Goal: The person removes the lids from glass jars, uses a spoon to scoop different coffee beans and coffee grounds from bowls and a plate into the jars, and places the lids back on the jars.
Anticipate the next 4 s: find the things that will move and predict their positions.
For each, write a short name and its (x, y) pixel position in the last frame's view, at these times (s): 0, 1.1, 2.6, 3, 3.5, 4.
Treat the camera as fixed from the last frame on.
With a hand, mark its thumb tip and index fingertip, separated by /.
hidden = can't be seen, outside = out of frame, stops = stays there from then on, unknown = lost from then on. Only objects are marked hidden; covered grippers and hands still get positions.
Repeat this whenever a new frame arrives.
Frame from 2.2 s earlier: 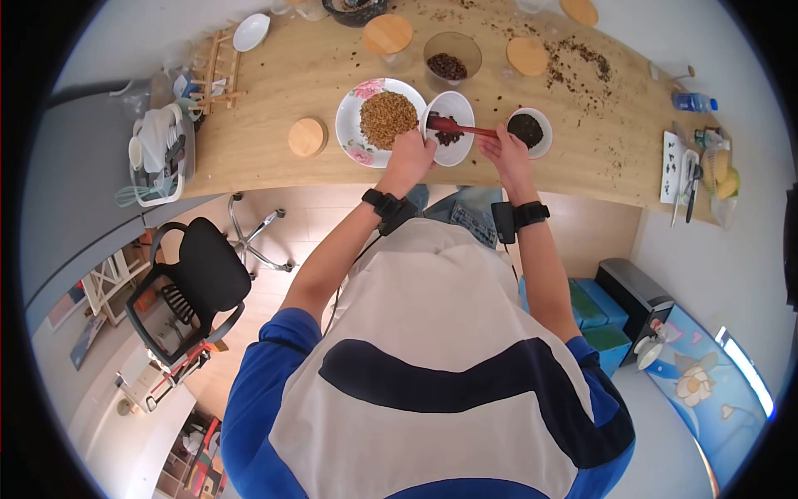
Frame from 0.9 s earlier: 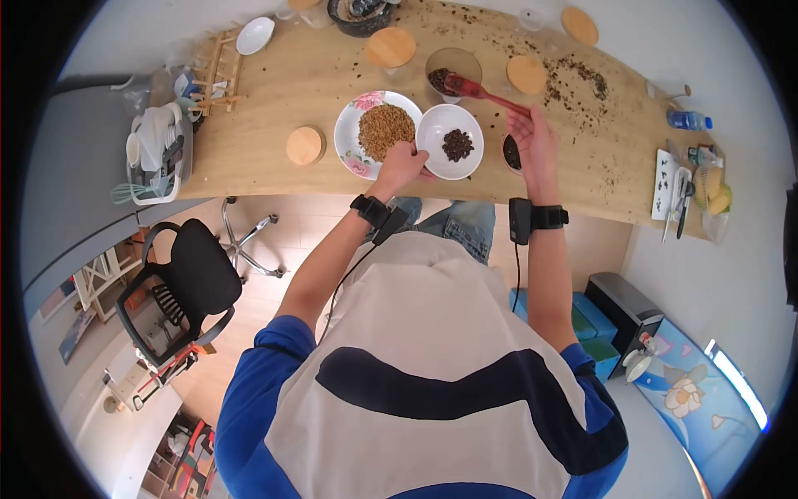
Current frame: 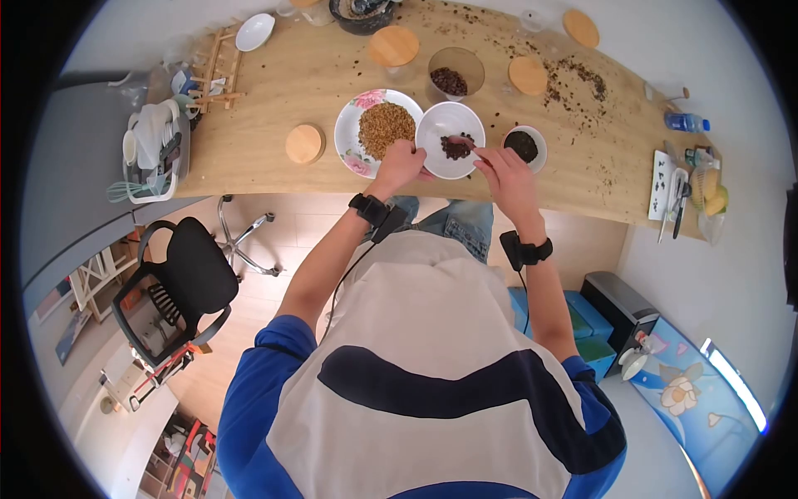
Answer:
red wooden spoon: (469, 147) (461, 140) (501, 120) (466, 145) (457, 149) (472, 151)
right hand: (480, 165)/(482, 153) (503, 137)/(488, 143) (520, 142)/(523, 135) (475, 170)/(480, 157) (468, 170)/(470, 157) (493, 149)/(496, 150)

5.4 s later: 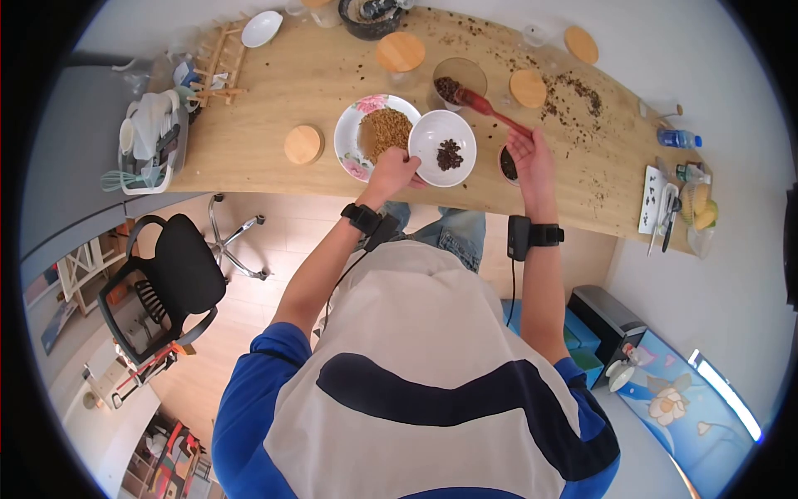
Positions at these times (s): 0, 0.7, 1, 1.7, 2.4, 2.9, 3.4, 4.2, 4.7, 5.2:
red wooden spoon: (493, 112) (469, 148) (469, 151) (452, 156) (474, 151) (498, 97) (462, 157) (462, 162) (467, 163) (449, 151)
right hand: (538, 129)/(521, 128) (478, 173)/(483, 160) (471, 175)/(476, 165) (493, 161)/(477, 164) (512, 164)/(494, 162) (529, 121)/(521, 113) (473, 178)/(478, 164) (467, 188)/(473, 177) (488, 156)/(489, 162) (492, 154)/(478, 158)

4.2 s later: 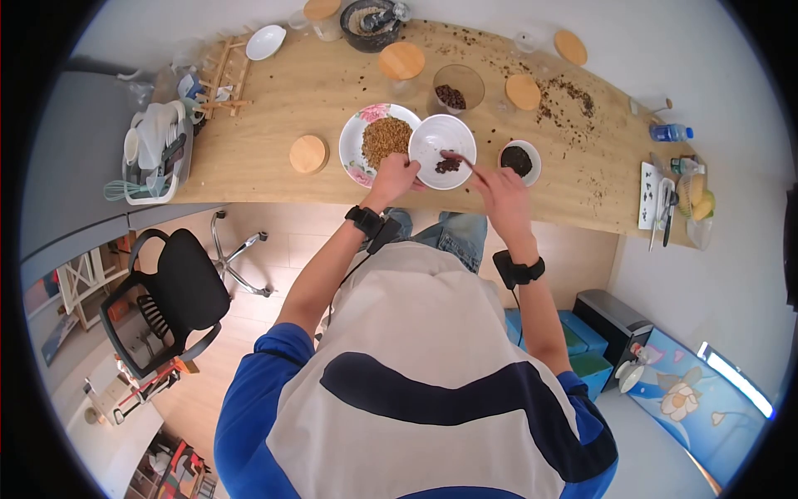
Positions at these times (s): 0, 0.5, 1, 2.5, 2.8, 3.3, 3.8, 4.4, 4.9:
red wooden spoon: (465, 161) (469, 165) (452, 155) (486, 125) (466, 149) (456, 168) (461, 157) (465, 160) (455, 149)
right hand: (471, 186)/(477, 175) (489, 157)/(490, 163) (493, 155)/(480, 160) (507, 148)/(510, 140) (477, 171)/(483, 161) (470, 192)/(467, 175) (469, 176)/(473, 163) (494, 152)/(491, 160) (497, 147)/(483, 155)

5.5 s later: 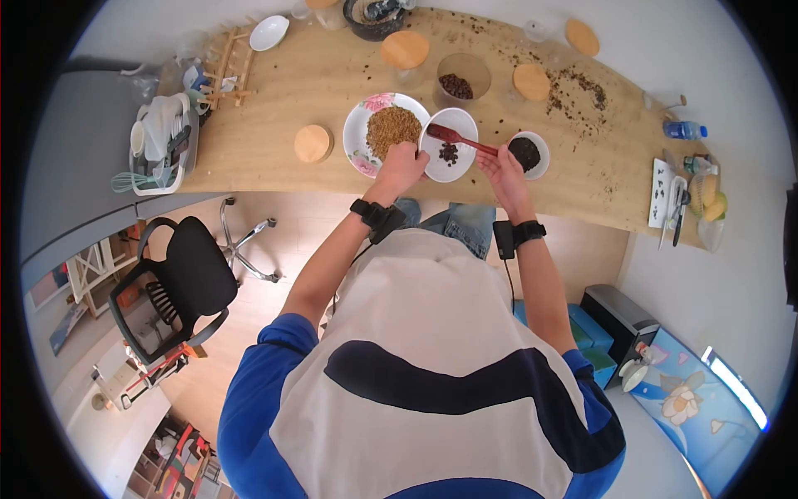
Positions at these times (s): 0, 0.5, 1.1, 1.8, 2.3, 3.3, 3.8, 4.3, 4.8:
white bowl of coffee beans: (449, 145) (446, 144) (441, 139) (442, 138) (441, 140) (439, 138) (432, 133) stops
red wooden spoon: (463, 140) (492, 104) (479, 128) (475, 146) (456, 140) (497, 83) (467, 130) (457, 140) (471, 138)
left hand: (425, 153)/(420, 165) (422, 153)/(422, 165) (413, 149)/(414, 159) (415, 149)/(415, 159) (420, 152)/(415, 160) (413, 148)/(416, 157) (407, 145)/(408, 157) stops
right hand: (506, 144)/(489, 146) (540, 118)/(521, 119) (501, 146)/(506, 135) (497, 143)/(501, 146) (500, 135)/(483, 144) (543, 103)/(528, 98) (486, 149)/(489, 140) (468, 139)/(476, 142) (476, 141)/(483, 140)

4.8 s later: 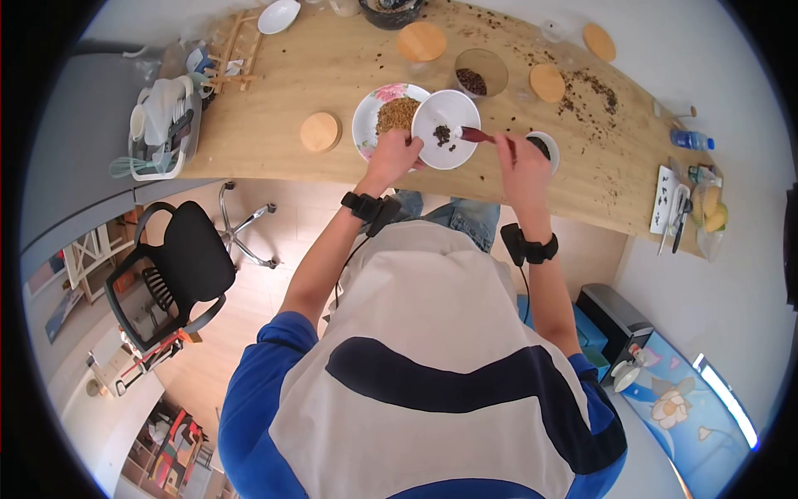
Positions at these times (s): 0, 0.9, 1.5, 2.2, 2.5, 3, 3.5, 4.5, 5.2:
red wooden spoon: (487, 137) (477, 139) (472, 143) (468, 137) (465, 134) (471, 125) (519, 86) (474, 139) (465, 131)
right hand: (492, 141)/(499, 140) (486, 142)/(492, 140) (477, 158)/(478, 146) (507, 131)/(495, 135) (507, 133)/(493, 136) (517, 132)/(504, 132) (547, 101)/(540, 93) (495, 134)/(495, 136) (508, 138)/(493, 139)

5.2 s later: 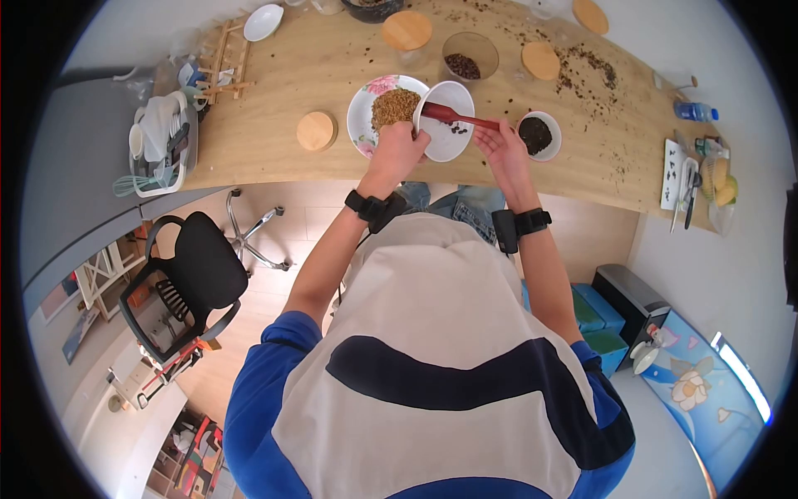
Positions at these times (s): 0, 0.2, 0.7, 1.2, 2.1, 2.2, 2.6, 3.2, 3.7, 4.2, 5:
red wooden spoon: (460, 117) (462, 117) (468, 115) (511, 70) (483, 127) (482, 122) (468, 129) (475, 130) (463, 118) (474, 114) (484, 114)
right hand: (505, 120)/(490, 122) (507, 119)/(491, 120) (512, 122)/(496, 120) (553, 88)/(541, 82) (490, 134)/(496, 131) (487, 136)/(491, 127) (478, 156)/(476, 138) (501, 121)/(498, 126) (509, 120)/(493, 122) (521, 122)/(504, 121) (503, 128)/(501, 118)

